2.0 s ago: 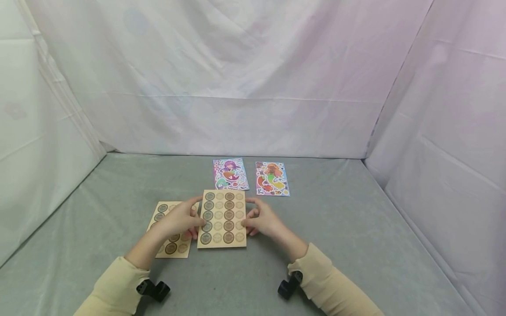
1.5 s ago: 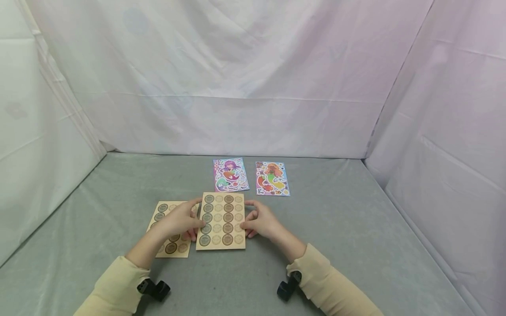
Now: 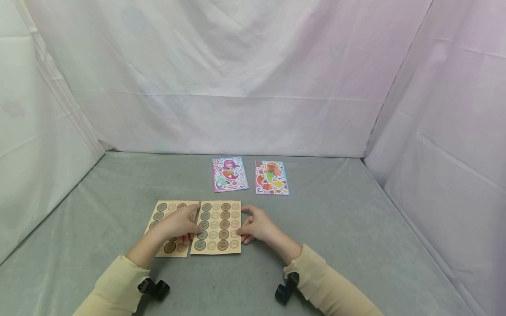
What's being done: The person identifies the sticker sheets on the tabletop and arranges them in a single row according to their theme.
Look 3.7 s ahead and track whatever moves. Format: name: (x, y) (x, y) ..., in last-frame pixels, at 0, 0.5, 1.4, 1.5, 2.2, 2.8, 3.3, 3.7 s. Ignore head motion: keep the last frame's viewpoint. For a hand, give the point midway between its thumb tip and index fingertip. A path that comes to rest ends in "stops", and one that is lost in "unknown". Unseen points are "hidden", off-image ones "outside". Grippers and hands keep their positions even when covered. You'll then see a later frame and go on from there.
left hand: (201, 218) (201, 219) (201, 219) (201, 220) (202, 219) (206, 210) (210, 198) (209, 189)
right hand: (238, 222) (237, 223) (237, 223) (237, 223) (236, 223) (240, 217) (245, 206) (248, 196)

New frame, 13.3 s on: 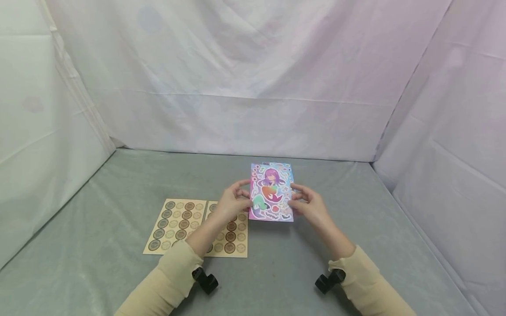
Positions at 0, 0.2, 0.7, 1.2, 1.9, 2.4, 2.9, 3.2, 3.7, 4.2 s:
purple-haired mermaid sticker sheet: (271, 191) (274, 196) (280, 203) (283, 206) (286, 215) (288, 220) (288, 225) (289, 227) stops
left hand: (252, 192) (254, 196) (260, 202) (262, 206) (266, 211) (268, 217) (270, 222) (270, 224) stops
right hand: (291, 195) (294, 199) (301, 204) (304, 206) (307, 210) (308, 215) (307, 220) (307, 222) stops

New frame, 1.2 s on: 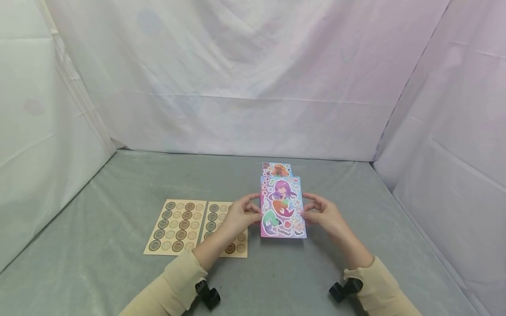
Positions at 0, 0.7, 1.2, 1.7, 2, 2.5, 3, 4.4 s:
purple-haired mermaid sticker sheet: (282, 206) (285, 215) (287, 220) (288, 225) (289, 227) stops
left hand: (262, 206) (265, 211) (268, 217) (269, 222) (270, 224) stops
right hand: (304, 206) (307, 210) (308, 215) (307, 220) (307, 221) (306, 223) stops

